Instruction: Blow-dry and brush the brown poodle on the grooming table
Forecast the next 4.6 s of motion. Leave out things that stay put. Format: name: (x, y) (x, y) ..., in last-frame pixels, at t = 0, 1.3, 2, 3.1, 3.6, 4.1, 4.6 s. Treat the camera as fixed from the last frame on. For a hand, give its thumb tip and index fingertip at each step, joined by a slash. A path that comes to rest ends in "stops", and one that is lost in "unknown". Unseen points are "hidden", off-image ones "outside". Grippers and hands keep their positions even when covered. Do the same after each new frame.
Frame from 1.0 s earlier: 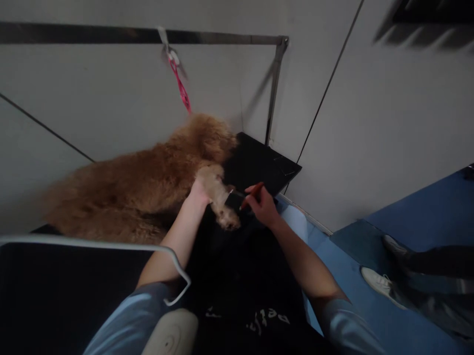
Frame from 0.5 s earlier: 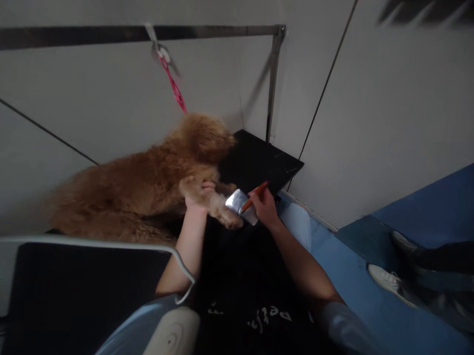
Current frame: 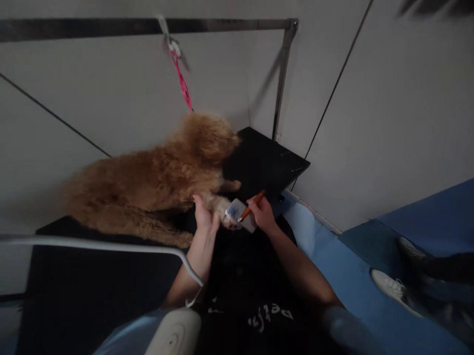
brown poodle: (157, 179) (150, 183) (131, 191) (138, 200) (132, 212) (163, 180) (188, 162)
slicker brush with wooden handle: (245, 212) (221, 227) (250, 214) (262, 208) (217, 210) (202, 194) (226, 182)
left hand: (194, 198)/(209, 194) (191, 208)/(186, 208) (183, 201)/(197, 206) (233, 197)/(232, 201) (237, 218)/(233, 210) (230, 207)/(219, 191) (231, 204)/(215, 189)
right hand: (253, 199)/(255, 201) (226, 208)/(227, 208) (249, 204)/(253, 203) (264, 206)/(267, 204) (220, 204)/(221, 199) (202, 183)/(206, 181) (227, 173)/(230, 172)

